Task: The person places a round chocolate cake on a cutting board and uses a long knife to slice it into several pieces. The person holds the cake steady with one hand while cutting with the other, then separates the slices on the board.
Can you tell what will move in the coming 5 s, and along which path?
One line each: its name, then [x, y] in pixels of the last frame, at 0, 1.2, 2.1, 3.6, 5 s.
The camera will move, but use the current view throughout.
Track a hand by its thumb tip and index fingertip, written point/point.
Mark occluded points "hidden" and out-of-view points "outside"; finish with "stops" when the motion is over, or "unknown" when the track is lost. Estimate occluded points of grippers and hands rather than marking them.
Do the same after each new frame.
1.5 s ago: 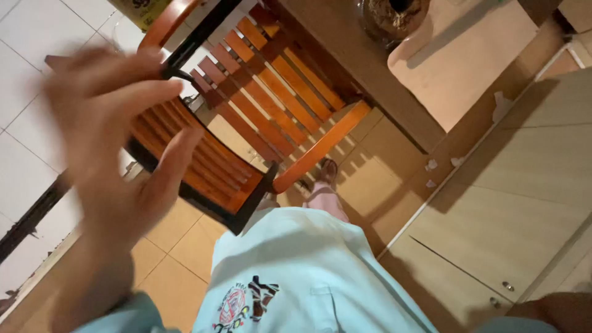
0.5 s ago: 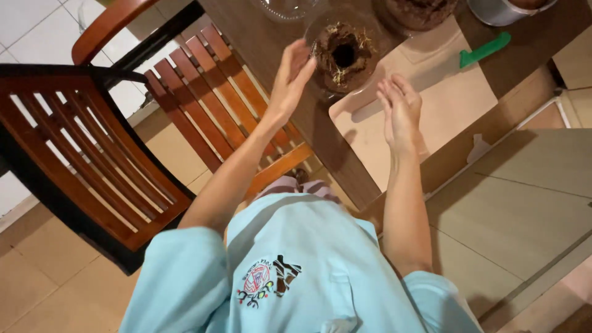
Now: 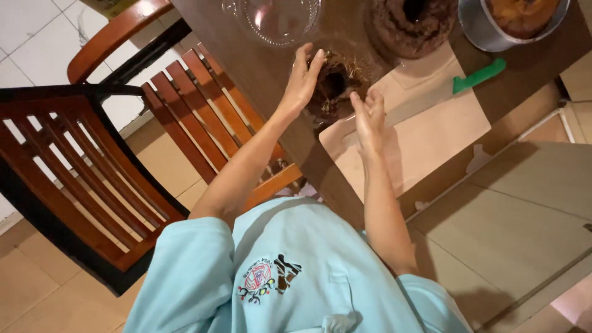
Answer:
small chocolate ring cake with pale shreds: [337, 82] [336, 92] [403, 156] [423, 164] [423, 164]
long knife with green handle: [430, 96] [430, 96] [430, 96] [422, 111] [475, 125]
left hand: [320, 54]/[312, 47] [326, 45]/[317, 57] [397, 135]/[369, 121] [377, 181]/[362, 168] [394, 176]/[364, 162]
right hand: [355, 96]/[372, 91] [348, 92]/[379, 77] [416, 162]/[439, 134] [466, 114]/[455, 90] [515, 155]/[517, 149]

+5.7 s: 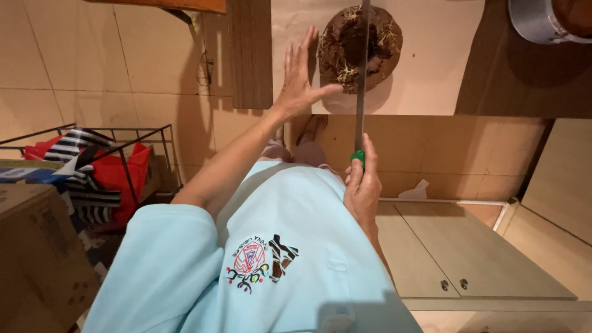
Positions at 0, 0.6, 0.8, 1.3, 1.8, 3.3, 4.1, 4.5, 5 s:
long knife with green handle: [362, 88] [363, 86] [362, 86] [363, 85] [364, 85] [362, 85] [367, 79] stops
left hand: [344, 89]/[311, 31] [337, 52]/[321, 15] [335, 53]/[322, 17] [333, 57]/[322, 19] [328, 51]/[322, 19] [362, 19]/[358, 4] stops
right hand: [360, 160]/[366, 137] [360, 157]/[366, 132] [360, 158]/[366, 134] [361, 158]/[367, 134] [362, 157]/[370, 132] [363, 160]/[369, 128] [367, 158]/[375, 121] [370, 155]/[376, 118] [371, 153]/[377, 116]

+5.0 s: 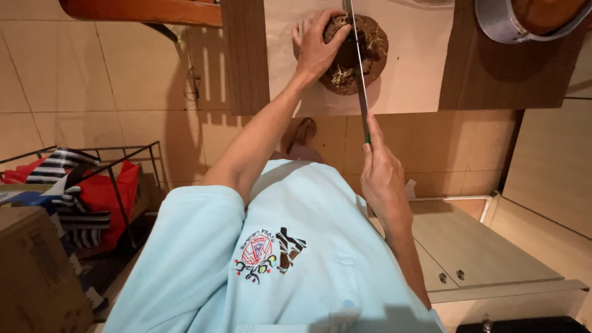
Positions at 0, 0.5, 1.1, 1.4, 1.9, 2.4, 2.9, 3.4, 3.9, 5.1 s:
long knife with green handle: [360, 78] [359, 76] [357, 78] [355, 76] [352, 76] [350, 73] [349, 74] [347, 72] [344, 68] [343, 82]
right hand: [367, 147]/[370, 113] [365, 144]/[367, 110] [365, 146]/[366, 114] [359, 141]/[363, 110] [354, 142]/[361, 111] [351, 137]/[356, 107] [351, 138]/[355, 108] [348, 135]/[352, 105] [343, 132]/[348, 103] [344, 144]/[352, 121]

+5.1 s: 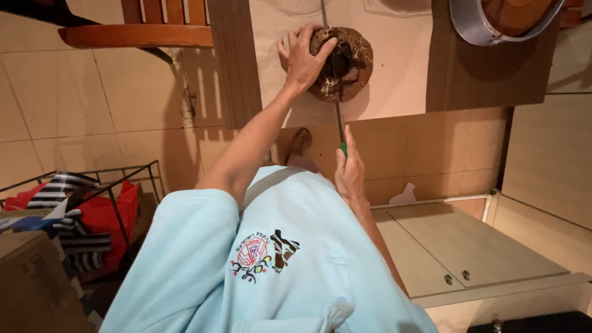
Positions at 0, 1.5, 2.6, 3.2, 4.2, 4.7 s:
small chocolate ring cake with pale shreds: [339, 64] [338, 67] [319, 64] [319, 57] stops
long knife with green handle: [335, 91] [388, 82] [383, 70] [338, 79] [338, 83] [331, 81]
thin white cutting sheet: [344, 59] [344, 56] [324, 59] [324, 61] stops
left hand: [334, 41]/[325, 32] [312, 123]/[314, 121] [247, 69]/[267, 62] [254, 30]/[274, 20] outside [265, 21]/[255, 15]
right hand: [340, 150]/[346, 128] [378, 148]/[395, 134] [394, 136]/[401, 112] [356, 156]/[359, 130] [343, 158]/[349, 132] [342, 145]/[344, 118]

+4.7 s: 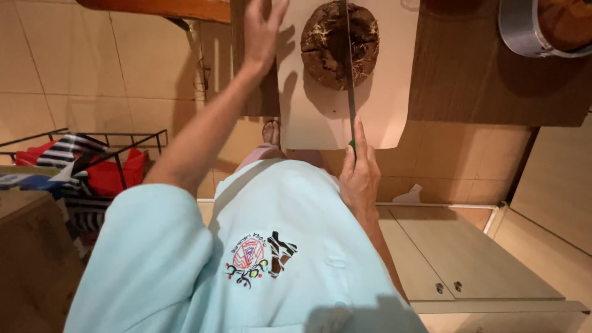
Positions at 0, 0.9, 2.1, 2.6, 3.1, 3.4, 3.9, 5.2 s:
long knife with green handle: [350, 79] [352, 76] [345, 68] [345, 68] [345, 68] [345, 66] [343, 62] [349, 57]
left hand: [287, 1]/outside [278, 50]/[292, 18] [337, 15]/outside [339, 14]/outside unknown
right hand: [351, 148]/[357, 121] [353, 147]/[361, 119] [344, 140]/[351, 112] [344, 139]/[352, 111] [344, 139]/[351, 111] [344, 140]/[351, 112] [345, 139]/[351, 109] [353, 136]/[361, 96]

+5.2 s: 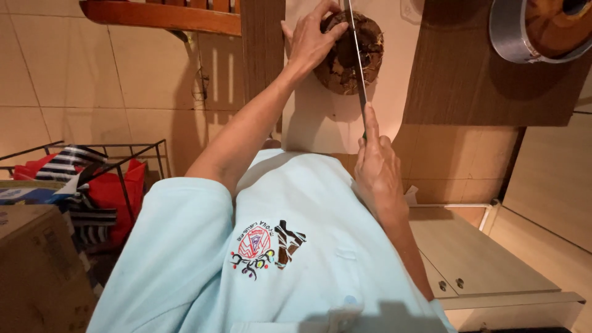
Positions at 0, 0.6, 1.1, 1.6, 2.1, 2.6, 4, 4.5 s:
long knife with green handle: [359, 69] [360, 69] [358, 70] [358, 69] [357, 73] [356, 73] [352, 79] [350, 78]
left hand: [346, 24]/[342, 14] [347, 24]/[345, 16] [346, 26]/[345, 17] [345, 26]/[342, 20] [345, 26]/[342, 20] [345, 27]/[343, 19] [344, 28]/[341, 5] [348, 82]/[337, 11]
right hand: [364, 142]/[370, 105] [363, 143]/[368, 103] [361, 139]/[364, 100] [357, 138]/[364, 99] [361, 146]/[364, 105] [356, 144]/[362, 106] [350, 145]/[357, 110] [344, 145]/[355, 111]

